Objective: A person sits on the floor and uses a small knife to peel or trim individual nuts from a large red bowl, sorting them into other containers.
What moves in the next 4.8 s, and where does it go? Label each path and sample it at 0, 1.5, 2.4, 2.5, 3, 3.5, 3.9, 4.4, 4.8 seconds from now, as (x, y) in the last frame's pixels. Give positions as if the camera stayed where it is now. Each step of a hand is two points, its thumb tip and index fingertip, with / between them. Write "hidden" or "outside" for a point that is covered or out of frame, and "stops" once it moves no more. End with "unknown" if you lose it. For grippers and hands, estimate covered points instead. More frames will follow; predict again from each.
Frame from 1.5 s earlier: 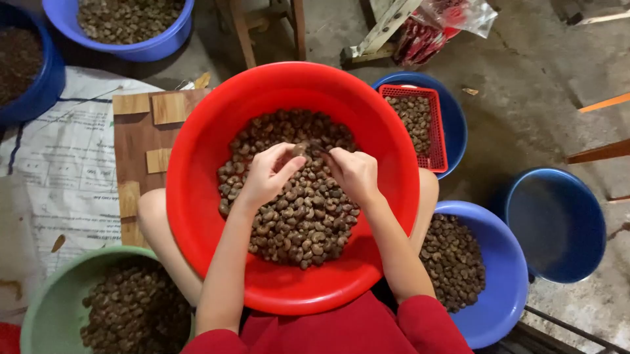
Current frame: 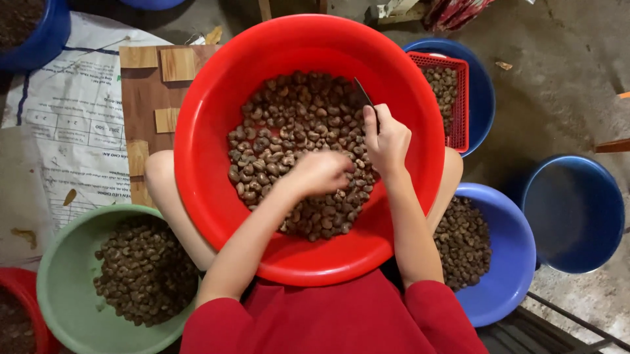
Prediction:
small dark-bladed knife: (366, 99) (344, 114) (457, 88) (436, 81) (358, 105) (342, 120) (365, 105) (363, 110) (337, 120)
brown cashew nut: hidden hidden hidden hidden (337, 124) (329, 119) (339, 124) (341, 126) (327, 112)
left hand: (343, 178)/(346, 168) (315, 115)/(327, 112) (290, 153)/(294, 148) (297, 160)/(292, 154) (328, 133)/(335, 127) (328, 128)/(335, 122) (340, 140)/(336, 121) (341, 142)/(344, 129) (320, 118)/(326, 113)
right hand: (365, 108)/(372, 122) (351, 124)/(350, 119) (430, 89)/(453, 80) (411, 90)/(428, 81) (343, 123)/(345, 115) (349, 128)/(348, 121) (365, 118)/(366, 108) (350, 128)/(354, 115) (338, 128)/(341, 128)

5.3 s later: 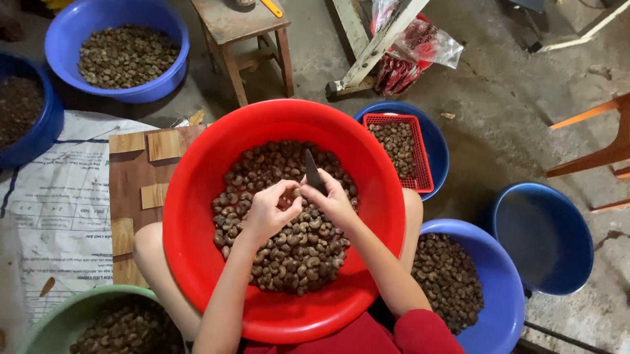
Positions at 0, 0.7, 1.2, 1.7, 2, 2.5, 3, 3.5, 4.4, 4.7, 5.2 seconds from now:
small dark-bladed knife: (313, 172) (306, 186) (347, 164) (385, 156) (338, 165) (321, 169) (320, 164) (304, 175) (320, 174) (306, 184) (318, 169)
brown cashew nut: hidden hidden hidden hidden (294, 184) (304, 188) (303, 178) (285, 174) (306, 189) (293, 180) (299, 186)
left hand: (301, 198)/(300, 189) (296, 189)/(298, 190) (301, 192)/(292, 182) (287, 193)/(275, 188) (295, 182)/(297, 185) (307, 200)/(308, 183) (303, 187)/(306, 176) (283, 180)/(290, 178) (305, 194)/(307, 181) (292, 187)/(289, 174) (299, 195)/(297, 184)
right hand: (301, 186)/(302, 184) (308, 186)/(309, 188) (328, 171)/(333, 165) (367, 153)/(372, 154) (324, 168)/(326, 174) (313, 181)/(316, 177) (308, 182)/(311, 178) (308, 183)/(309, 182) (309, 189)/(309, 182) (308, 188)/(308, 184) (317, 179)/(314, 181)

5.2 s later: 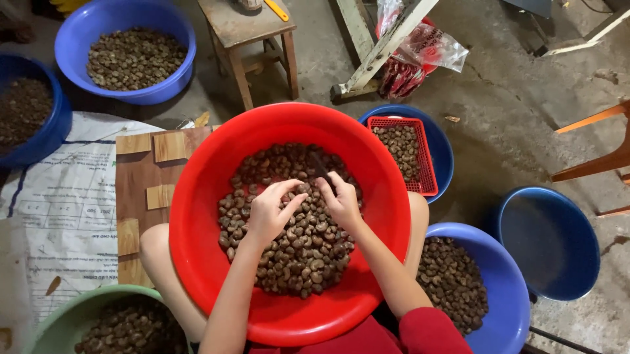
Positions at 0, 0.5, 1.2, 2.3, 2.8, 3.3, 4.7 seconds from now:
small dark-bladed knife: (322, 171) (309, 186) (375, 150) (309, 169) (316, 170) (303, 184) (309, 191)
brown cashew nut: hidden hidden hidden (297, 193) (300, 189) (280, 178) (291, 187)
left hand: (303, 197)/(301, 185) (301, 194)/(300, 187) (300, 201)/(292, 186) (303, 199)/(300, 183) (297, 196)/(299, 183) (283, 183)/(281, 176) (291, 190)/(297, 189)
right hand: (321, 181)/(318, 184) (309, 195)/(314, 199) (353, 160)/(362, 157) (302, 184)/(305, 183) (302, 187)/(307, 187) (307, 191)/(312, 195) (312, 195)/(313, 196)

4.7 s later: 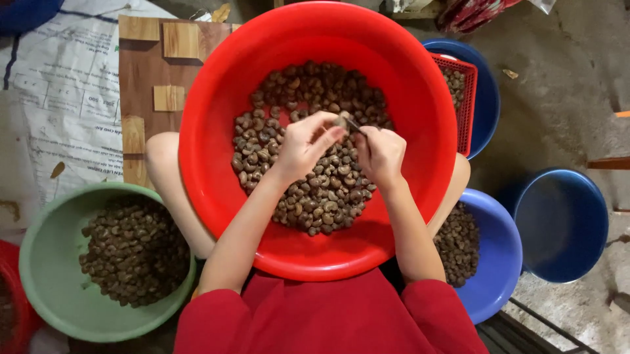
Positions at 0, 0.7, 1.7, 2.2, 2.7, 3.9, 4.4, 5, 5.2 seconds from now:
small dark-bladed knife: (354, 127) (379, 107) (519, 117) (352, 121) (368, 108) (373, 105) (505, 96) (478, 91) (491, 88)
brown cashew nut: hidden hidden hidden (334, 114) (353, 139) (346, 124) hidden hidden hidden
left hand: (341, 127)/(346, 125) (349, 137)/(352, 121) (304, 156)/(300, 159) (333, 121)/(339, 118) (352, 146)/(353, 129) (345, 132)/(347, 117) (363, 234)/(379, 218) (331, 135)/(341, 111) (297, 240)/(331, 224)
right hand: (357, 133)/(357, 133) (362, 123)/(363, 125) (489, 113)/(503, 104) (357, 135)/(357, 130) (363, 127)/(358, 133) (369, 116)/(366, 123) (468, 89)/(509, 89) (448, 99)/(479, 95) (460, 97)/(489, 93)

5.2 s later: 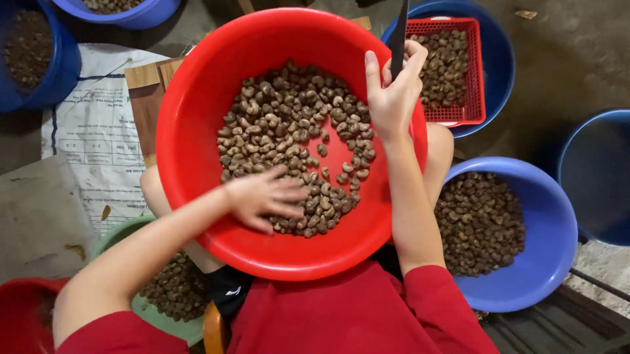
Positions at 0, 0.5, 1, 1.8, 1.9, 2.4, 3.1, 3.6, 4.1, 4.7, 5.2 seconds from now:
small dark-bladed knife: (399, 37) (383, 43) (375, 46) (372, 49) (366, 50) (317, 78) (300, 116) (300, 93) (296, 103) (292, 121) (302, 101)
brown cashew nut: hidden hidden hidden hidden hidden (278, 94) (265, 113) (286, 122) (279, 112) (271, 114) (282, 130)
left hand: (273, 235)/(304, 215) (341, 141)/(355, 123) (302, 147)/(290, 131) (349, 130)/(341, 113) (355, 123)/(349, 109) (283, 107)/(276, 87) (264, 123)/(260, 107) (290, 137)/(283, 115) (269, 118)/(286, 123) (271, 126)/(273, 113) (282, 139)/(275, 118)
right hand: (372, 56)/(398, 44) (365, 63)/(386, 50) (360, 66)/(377, 53) (357, 67)/(371, 59) (354, 67)/(366, 59) (324, 95)/(331, 87) (305, 121)/(311, 120) (292, 116)/(292, 111) (305, 113)/(300, 105) (297, 121)/(302, 126) (293, 122)/(294, 122)

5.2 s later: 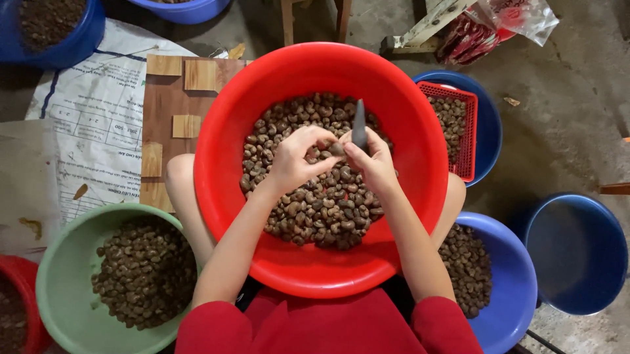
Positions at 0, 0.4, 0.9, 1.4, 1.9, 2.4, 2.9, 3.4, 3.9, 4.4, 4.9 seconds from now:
small dark-bladed knife: (359, 127) (353, 129) (349, 137) (488, 117) (417, 114) (348, 124) (345, 129) (341, 131) (339, 139) (356, 124) (344, 126)
brown cashew nut: (337, 148) (330, 135) (329, 141) hidden hidden hidden hidden hidden hidden hidden hidden
brown cashew nut: hidden hidden hidden hidden hidden (338, 139) (336, 144) (326, 124) (325, 131) (337, 147) (321, 127)
left hand: (337, 156)/(337, 136) (332, 146)/(339, 133) (330, 147)/(331, 147) (305, 187)/(286, 180) (329, 186)/(317, 190) (333, 144)/(338, 138) (330, 142)/(342, 149) (324, 136)/(332, 130) (321, 139)/(330, 136) (334, 160)/(335, 142) (321, 135)/(319, 126)
right hand: (346, 143)/(347, 143) (344, 137)/(342, 140) (348, 138)/(357, 147) (465, 108)/(485, 110) (404, 114)/(409, 113) (347, 133)/(349, 134) (343, 137)/(345, 135) (344, 142)/(349, 141) (339, 143)/(343, 145) (346, 140)/(346, 143) (348, 139)/(354, 143)

